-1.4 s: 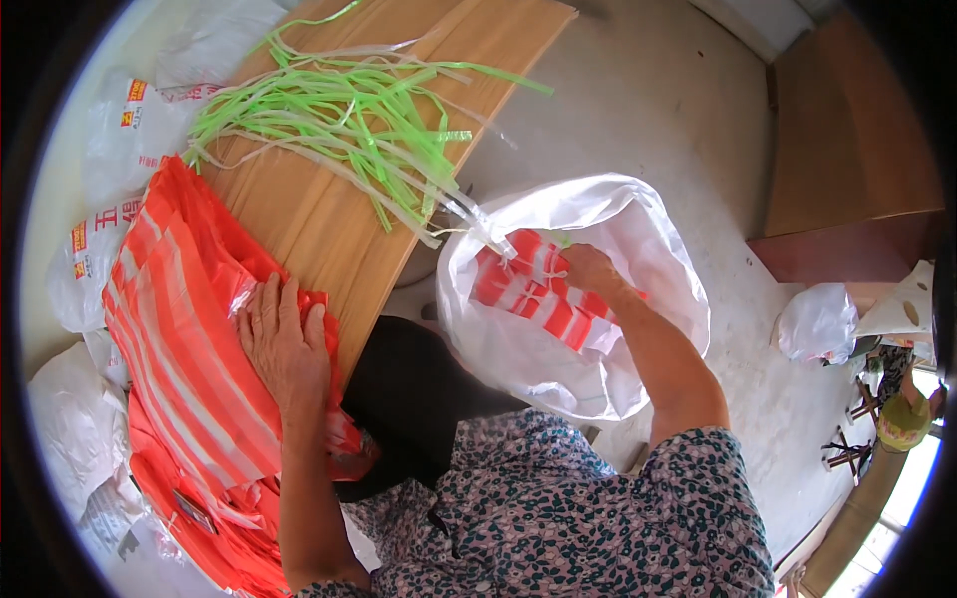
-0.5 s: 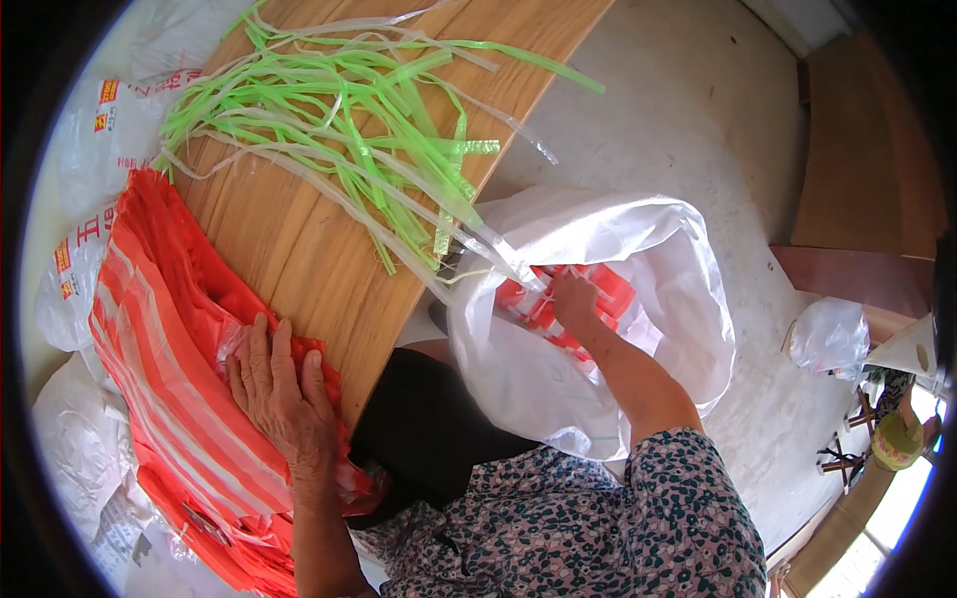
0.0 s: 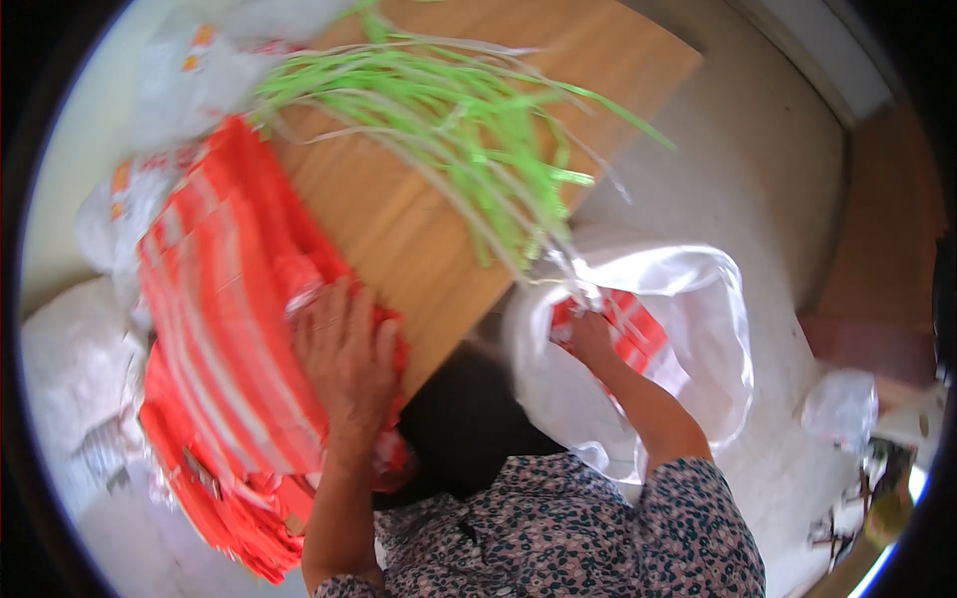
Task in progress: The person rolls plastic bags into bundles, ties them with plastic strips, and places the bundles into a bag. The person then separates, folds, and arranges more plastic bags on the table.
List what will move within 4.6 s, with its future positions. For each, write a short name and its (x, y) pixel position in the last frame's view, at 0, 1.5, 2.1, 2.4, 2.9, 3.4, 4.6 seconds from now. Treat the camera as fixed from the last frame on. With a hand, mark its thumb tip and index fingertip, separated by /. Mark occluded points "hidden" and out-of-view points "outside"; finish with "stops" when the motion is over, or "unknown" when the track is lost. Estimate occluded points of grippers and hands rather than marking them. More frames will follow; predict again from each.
tied bundle of red-and-white striped bags: (610, 329) (567, 430) (567, 430) (567, 430) (567, 430) (567, 430) hidden
right hand: (548, 339)/(569, 323) (440, 486)/(421, 482) (441, 460)/(428, 454) (436, 457)/(424, 451) (432, 457)/(419, 453) (426, 463)/(414, 458) (225, 140)/(228, 134)

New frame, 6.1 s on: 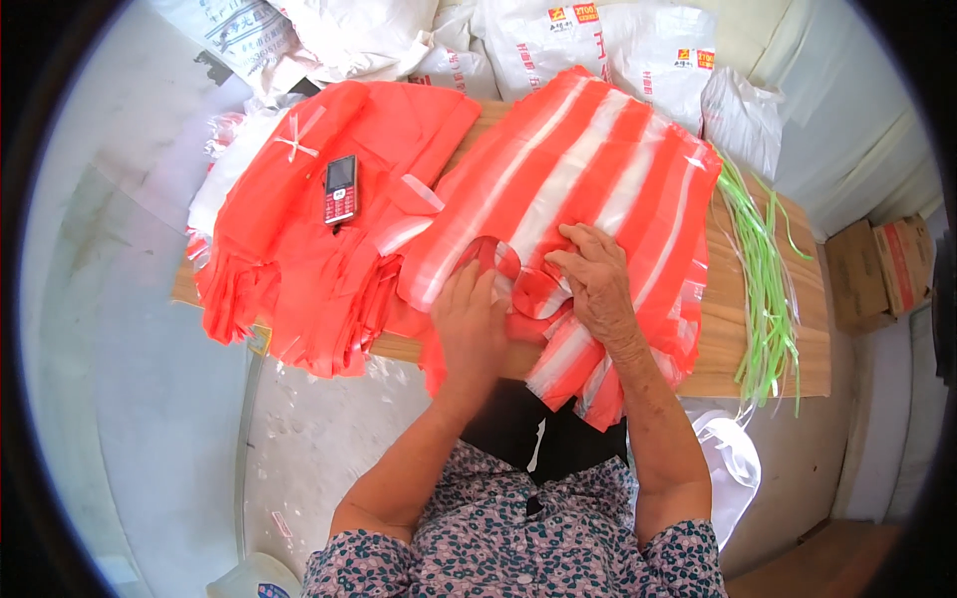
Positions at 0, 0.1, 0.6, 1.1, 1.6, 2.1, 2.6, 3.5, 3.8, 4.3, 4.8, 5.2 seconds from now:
sheaf of red-and-white striped plastic bags: (568, 209) (569, 212) (575, 215) (576, 218) (582, 216) (594, 231) (582, 235) (598, 219) (601, 222) (616, 238) (616, 231) (612, 229)
left hand: (507, 300)/(495, 278) (512, 305)/(499, 282) (534, 288)/(530, 281) (528, 291)/(518, 296) (537, 298)/(533, 296) (483, 268)/(480, 259) (472, 286)/(473, 271) (538, 258)/(544, 239) (528, 259)/(536, 237) (521, 259)/(532, 233) stops
right hand: (569, 266)/(556, 255) (570, 262)/(557, 252) (570, 253)/(560, 246) (576, 292)/(566, 270) (567, 307)/(560, 275) (571, 330)/(566, 314) (568, 328)/(556, 296) (600, 236)/(605, 222) (661, 290)/(666, 256) (635, 389)/(643, 373) (653, 341)/(663, 294) (659, 347)/(665, 306)

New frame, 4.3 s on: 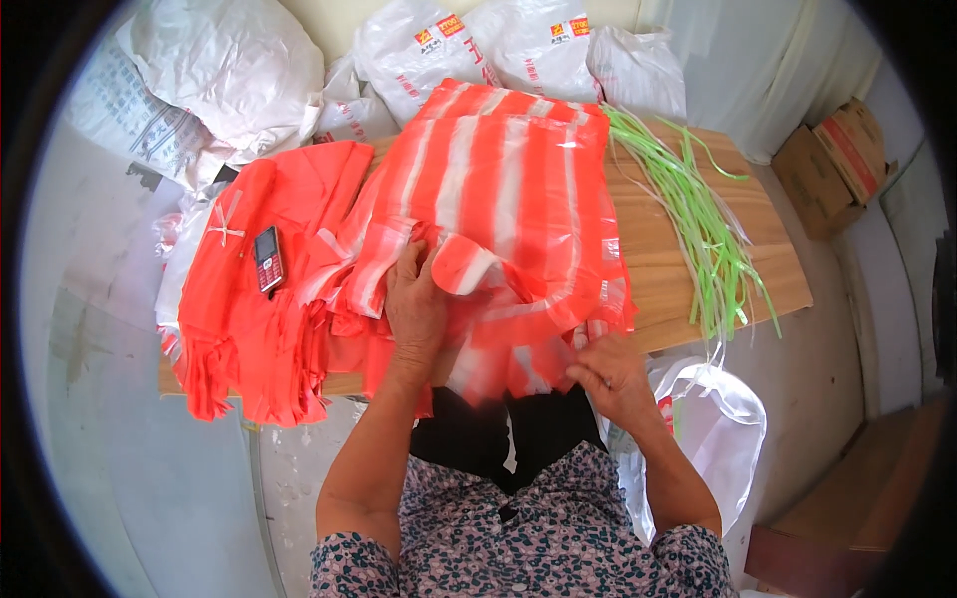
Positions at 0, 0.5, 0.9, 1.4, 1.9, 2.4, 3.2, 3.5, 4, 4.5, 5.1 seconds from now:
sheaf of red-and-white striped plastic bags: (493, 224) (491, 219) (487, 218) (488, 217) (496, 205) (539, 153) (478, 260) (462, 286) (504, 343) (514, 345) (498, 349)
left hand: (434, 273)/(436, 247) (435, 275)/(437, 247) (433, 276)/(436, 249) (433, 276)/(436, 247) (443, 265)/(440, 242) (420, 162)/(429, 154) (360, 209)/(339, 202) (346, 242)/(338, 238) (342, 348)/(355, 336) (315, 323)/(331, 312) (347, 337)/(359, 306)
right hand: (579, 363)/(581, 345) (576, 310)/(563, 261) (587, 314)/(573, 272) (596, 265)/(590, 250) (607, 225)/(606, 215) (664, 160)/(658, 142) (613, 277)/(667, 196) (570, 269)/(673, 210) (584, 348)/(651, 275) (624, 365)/(635, 291) (616, 354)/(636, 283)

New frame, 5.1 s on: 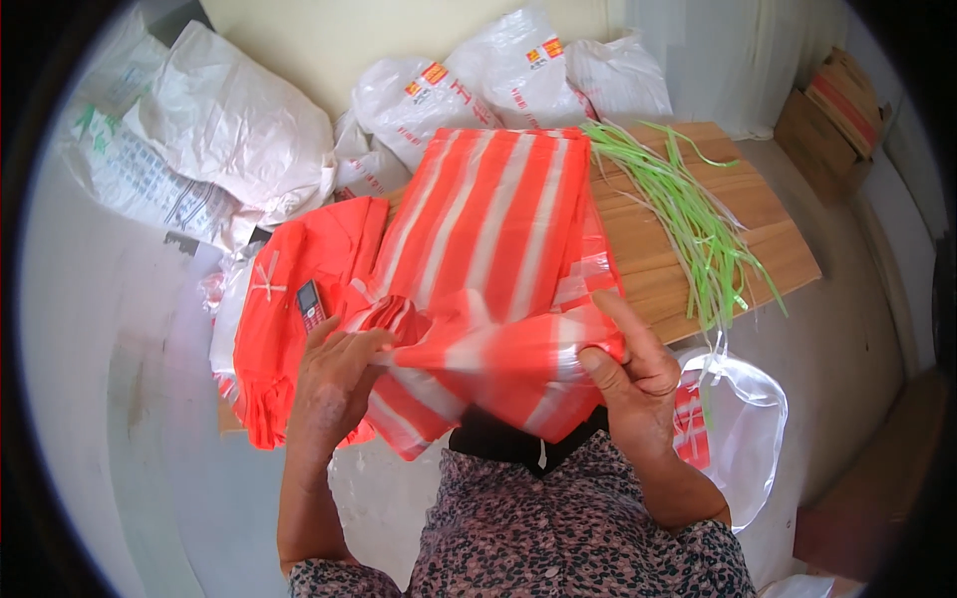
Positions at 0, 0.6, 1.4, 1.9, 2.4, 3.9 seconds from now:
sheaf of red-and-white striped plastic bags: (490, 363) (486, 350) (481, 315) (508, 332) (534, 351) (512, 340)
left hand: (380, 367)/(385, 342) (370, 354)/(365, 333) (359, 311)/(346, 290) (410, 343)/(414, 334) (437, 399)/(441, 358) (342, 340)/(353, 325)
right hand: (581, 356)/(597, 295) (614, 294)/(600, 264) (599, 204)/(581, 183) (586, 214)/(573, 189) (671, 223)/(661, 202) (646, 259)/(631, 218)

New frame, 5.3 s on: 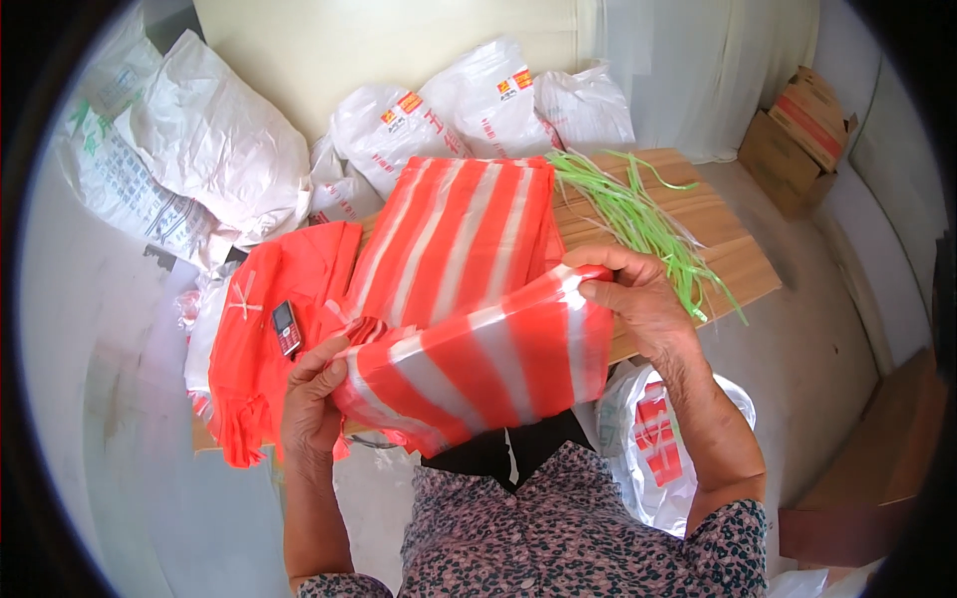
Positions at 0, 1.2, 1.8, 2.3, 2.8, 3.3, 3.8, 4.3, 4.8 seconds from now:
sheaf of red-and-white striped plastic bags: (478, 363) (470, 325) (466, 235) (501, 271) (503, 283) stops
left hand: (338, 361)/(339, 340) (334, 302)/(331, 280) (331, 182)/(334, 179) (404, 339)/(409, 328) (420, 360)/(424, 352) (523, 392)/(515, 350) (525, 374)/(512, 328) (525, 366)/(513, 327) (518, 366)/(522, 341)
right hand: (579, 293)/(567, 262) (614, 233)/(598, 217) (609, 126)/(596, 130) (615, 317)/(613, 312) (606, 346)/(606, 339) (606, 345)/(606, 337) (600, 343)/(604, 326) (539, 299)/(535, 275) (540, 283)/(538, 275)

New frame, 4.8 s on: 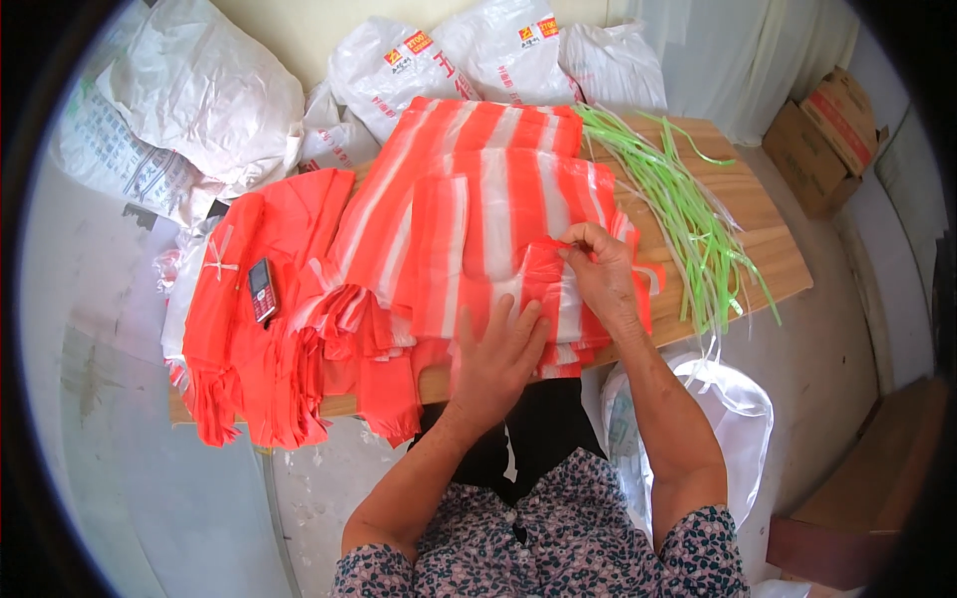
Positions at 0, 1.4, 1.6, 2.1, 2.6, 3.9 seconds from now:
sheaf of red-and-white striped plastic bags: (511, 247) (528, 254) (532, 255) stops
left hand: (530, 351)/(537, 321) (526, 343)/(529, 310) (525, 343)/(528, 310) (525, 347)/(525, 314) (525, 348)/(521, 314) (544, 296)/(534, 262)
right hand: (563, 252)/(563, 243) (646, 276)/(640, 259) (641, 257)/(628, 233) (625, 231)/(619, 190) (636, 237)/(624, 205) (607, 345)/(607, 326)

